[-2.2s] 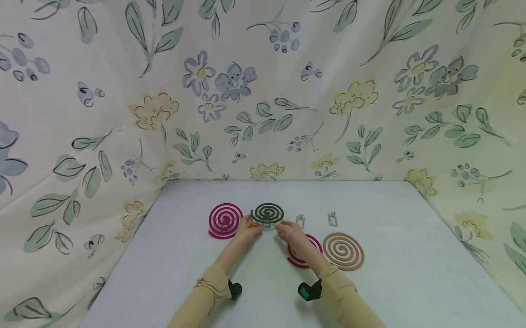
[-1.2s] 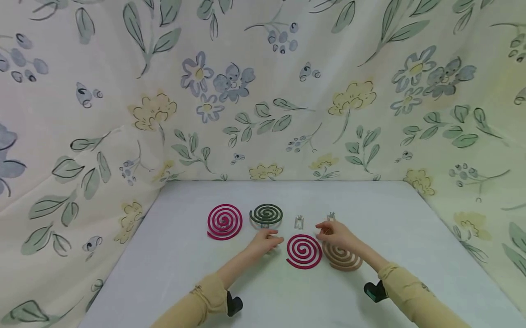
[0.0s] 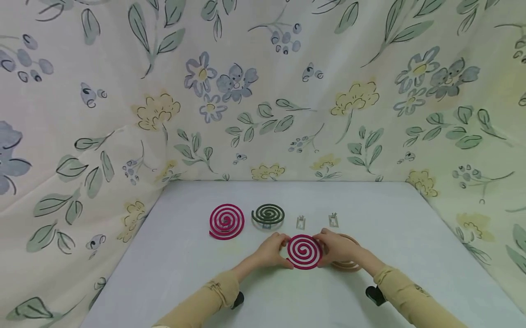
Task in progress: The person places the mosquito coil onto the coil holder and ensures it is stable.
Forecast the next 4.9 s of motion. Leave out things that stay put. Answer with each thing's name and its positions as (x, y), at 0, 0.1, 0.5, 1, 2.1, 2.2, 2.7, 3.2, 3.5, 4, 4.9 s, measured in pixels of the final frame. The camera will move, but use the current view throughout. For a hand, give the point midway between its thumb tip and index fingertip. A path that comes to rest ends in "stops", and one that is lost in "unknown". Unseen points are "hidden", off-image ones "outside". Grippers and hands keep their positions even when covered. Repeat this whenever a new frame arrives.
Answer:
magenta mosquito coil: (304, 251) (304, 251) (304, 250) (304, 242) (304, 214) (304, 213) (302, 210) (301, 212) stops
left hand: (292, 255) (292, 255) (292, 254) (294, 242) (287, 218) (287, 218) (290, 219) stops
right hand: (313, 254) (313, 254) (313, 253) (314, 244) (319, 217) (319, 217) (315, 217) (314, 220) stops

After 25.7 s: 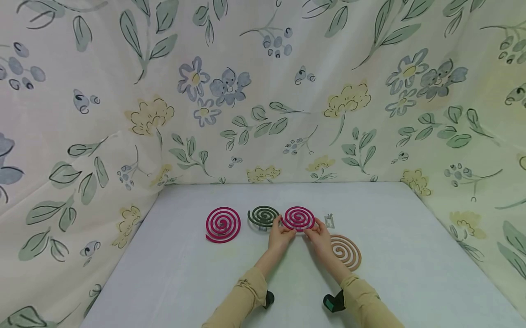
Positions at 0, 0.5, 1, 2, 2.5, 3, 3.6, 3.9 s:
left hand: (288, 224) (288, 224) (288, 224) (291, 230) (301, 240) (321, 250) (322, 257) (323, 257)
right hand: (311, 225) (310, 225) (311, 225) (311, 226) (314, 234) (328, 241) (359, 249) (359, 255)

